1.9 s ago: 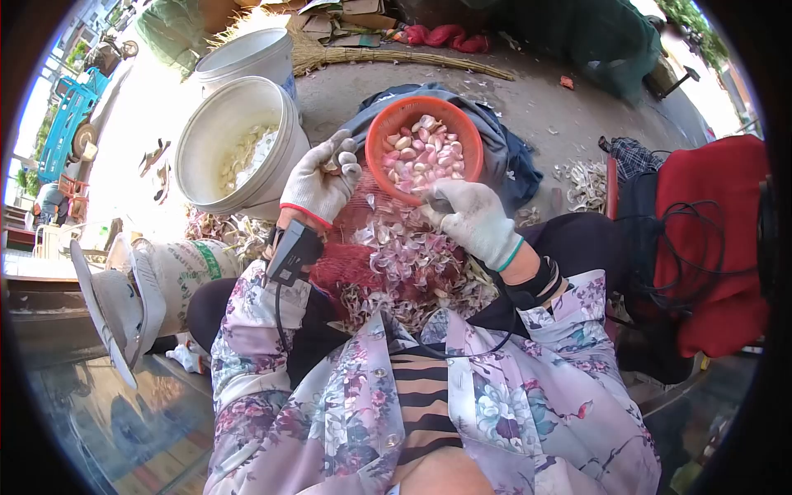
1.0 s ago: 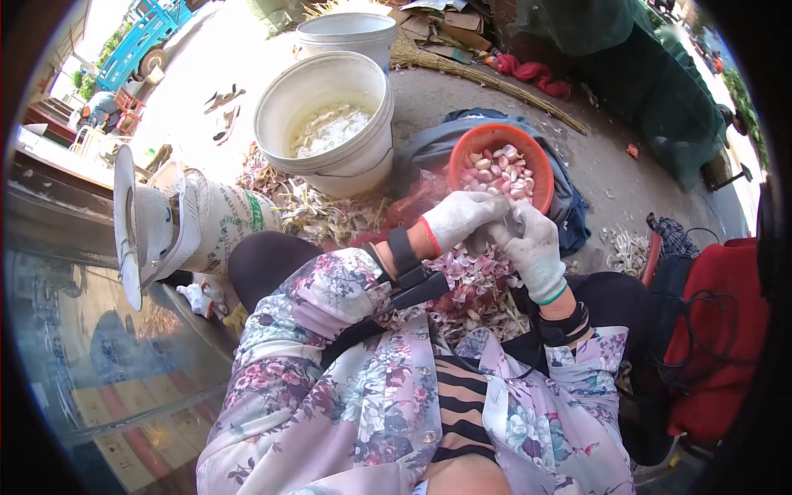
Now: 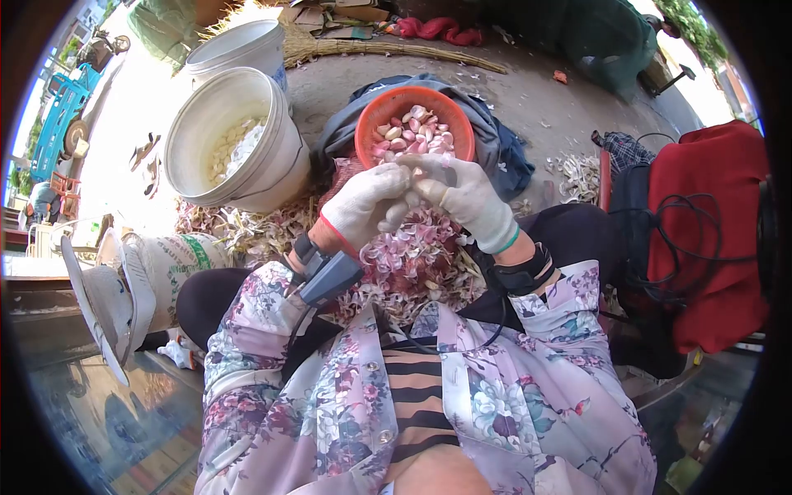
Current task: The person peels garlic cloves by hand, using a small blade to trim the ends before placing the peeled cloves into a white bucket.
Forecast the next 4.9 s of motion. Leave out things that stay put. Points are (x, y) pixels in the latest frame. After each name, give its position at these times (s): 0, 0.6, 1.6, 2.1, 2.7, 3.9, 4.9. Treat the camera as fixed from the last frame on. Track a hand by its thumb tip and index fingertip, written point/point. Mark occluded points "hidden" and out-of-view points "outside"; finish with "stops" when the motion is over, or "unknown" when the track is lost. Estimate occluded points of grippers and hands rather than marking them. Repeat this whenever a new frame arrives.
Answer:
small metal blade: (437, 174) (457, 167) (443, 175) (449, 178) (462, 160) (442, 164) (454, 165)
left hand: (400, 173)/(417, 180) (411, 174)/(412, 172) (407, 179)/(415, 195) (414, 194)/(421, 184) (396, 172)/(408, 182) (406, 166)/(423, 168) (421, 188)/(425, 187)
right hand: (419, 184)/(403, 158) (432, 173)/(423, 171) (424, 183)/(428, 190) (426, 187)/(429, 191) (434, 164)/(427, 164) (423, 170)/(416, 168) (430, 162)/(431, 170)

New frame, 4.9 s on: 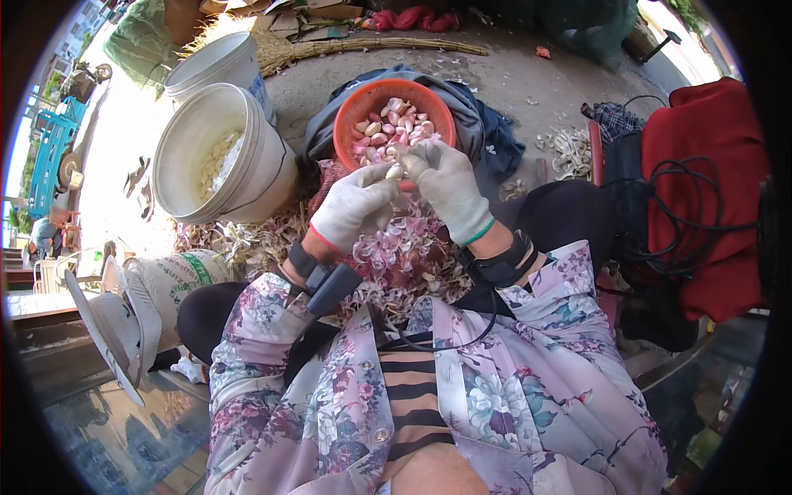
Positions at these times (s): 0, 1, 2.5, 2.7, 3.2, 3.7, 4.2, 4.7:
small metal blade: (428, 155) (439, 158) (396, 179) (393, 185) (393, 187) (410, 171) (420, 164) (407, 171)
garlic clove: (395, 171) (222, 134) hidden hidden hidden hidden hidden hidden
left hand: (394, 183)/(401, 181) (216, 143)/(226, 132) (369, 177)/(392, 174) (360, 176)/(379, 173) (366, 177)/(377, 177) (360, 165)/(375, 162) (359, 169)/(376, 163) (386, 189)/(384, 179)
right hand: (403, 155)/(406, 163) (414, 161)/(416, 164) (385, 189)/(390, 174) (382, 192)/(387, 180) (384, 196)/(390, 188) (385, 175)/(381, 179) (402, 174)/(397, 173) (387, 181)/(396, 171)

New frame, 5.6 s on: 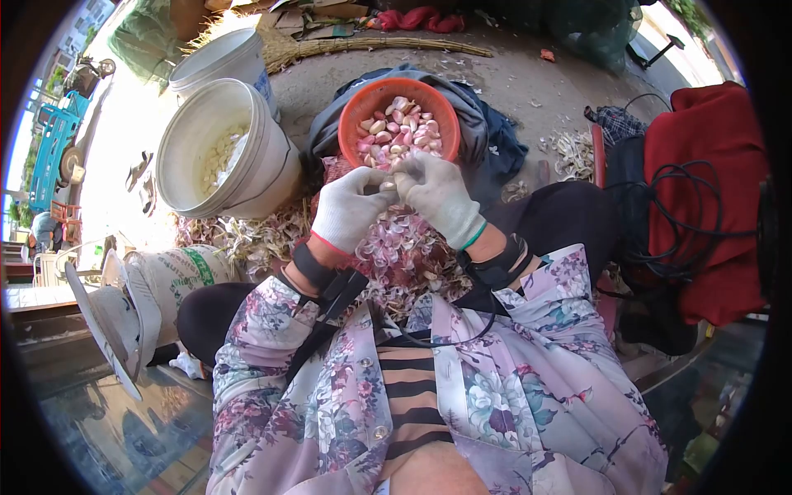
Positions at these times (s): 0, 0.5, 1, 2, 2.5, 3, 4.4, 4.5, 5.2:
small metal blade: (411, 171) (417, 168) (425, 159) (423, 164) (444, 149) (392, 242) hidden hidden hidden
garlic clove: (387, 184) (392, 181) (382, 171) (387, 168) (398, 166) hidden hidden hidden hidden
left hand: (392, 195)/(389, 180) (384, 179)/(391, 179) (362, 168)/(383, 164) (382, 175)/(393, 170) (374, 173)/(398, 161) (361, 166)/(383, 161) (296, 115)/(318, 115) (295, 115)/(316, 114) (306, 127)/(327, 127)
right hand: (396, 177)/(400, 178) (396, 172)/(397, 176) (401, 163)/(395, 164) (402, 170)/(393, 176) (424, 152)/(418, 159) (383, 270)/(375, 261) (414, 137)/(409, 132) (410, 136)/(406, 129) (376, 146)/(387, 134)

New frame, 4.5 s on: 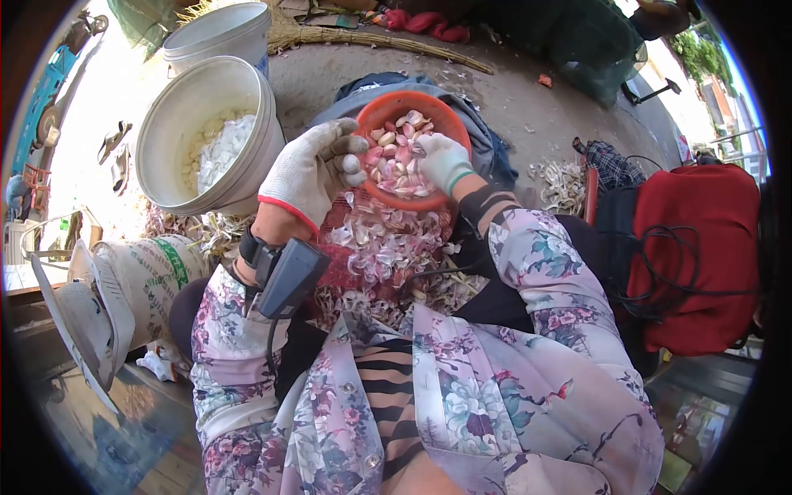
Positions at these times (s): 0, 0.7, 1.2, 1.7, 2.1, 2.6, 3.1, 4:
small metal blade: hidden hidden hidden (406, 122) (429, 113) (434, 118) (440, 117) (448, 118)
garlic clove: hidden hidden hidden (379, 132) (409, 122) (403, 125) (408, 124) (410, 121)
left hand: (329, 125)/(352, 128) (333, 138)/(355, 141) (341, 137)/(356, 138) (372, 114)/(402, 121) (391, 122)/(404, 128) (384, 127)/(391, 120) (403, 126)/(404, 124) (396, 121)/(405, 123)
right hand: (421, 155)/(417, 146) (383, 159)/(396, 147) (385, 153)/(396, 145) (383, 137)/(386, 136) (412, 125)/(408, 127) (412, 126)/(406, 133) (421, 128)/(415, 127) (423, 121)/(419, 124)

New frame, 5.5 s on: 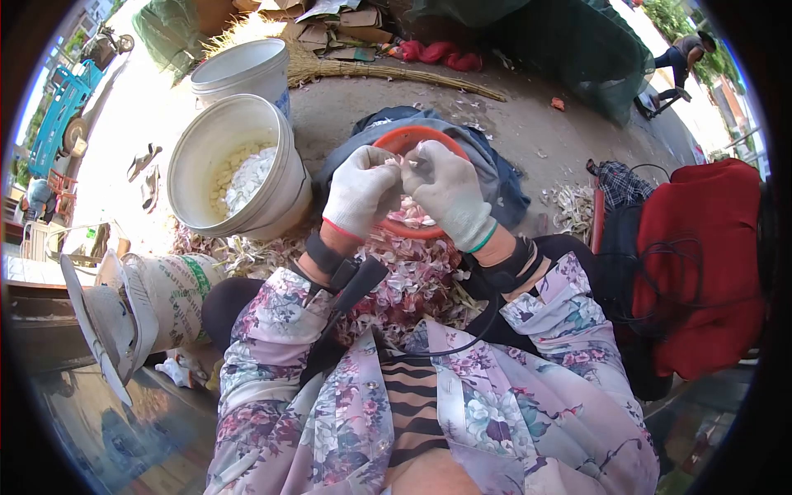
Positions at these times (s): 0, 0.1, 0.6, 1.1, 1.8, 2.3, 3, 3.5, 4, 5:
small metal blade: (422, 167) (417, 158) hidden hidden (358, 203) (401, 214) (404, 227) (408, 222) (407, 213) (409, 232)
pink garlic clove: hidden hidden hidden hidden (341, 197) (386, 207) (387, 219) (394, 220) (392, 201) (377, 207)
left hand: (395, 162)/(398, 163) (386, 165)/(391, 163) (273, 198)/(280, 194) (218, 200)/(225, 199) (325, 195)/(343, 191) (371, 200)/(388, 198) (377, 211)/(386, 207) (380, 213)/(390, 221) (371, 203)/(378, 185) (365, 201)/(378, 198)
right hand: (403, 173)/(414, 159) (391, 172)/(393, 167) (167, 157)/(168, 140) (149, 131)/(157, 118) (361, 210)/(365, 218) (407, 215)/(404, 233) (407, 230)/(407, 246) (407, 222)/(408, 234) (410, 214)/(409, 230) (403, 249)/(406, 244)

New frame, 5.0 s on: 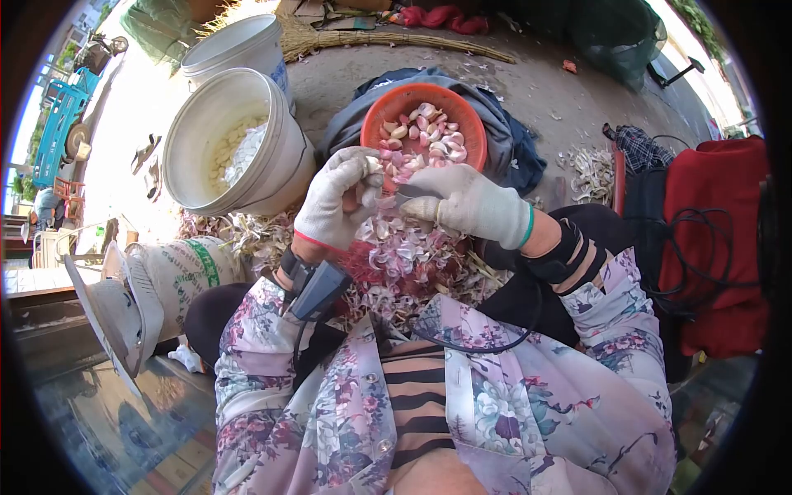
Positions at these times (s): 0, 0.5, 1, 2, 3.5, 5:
small metal blade: (412, 191) (420, 163) (419, 165) (421, 163) (421, 149) (418, 174)
pink garlic clove: (374, 165) (388, 174) (399, 179) (391, 171) (393, 170) (398, 189)
left hand: (359, 158)/(375, 155) (388, 169)/(390, 169) (395, 176)/(389, 174) (396, 175)/(402, 170) (389, 175)/(390, 166) (398, 195)/(400, 180)
right hand: (405, 210)/(409, 205) (403, 177)/(411, 166) (410, 174)/(414, 170) (414, 179)/(416, 169) (405, 164)/(398, 170) (406, 186)/(413, 181)

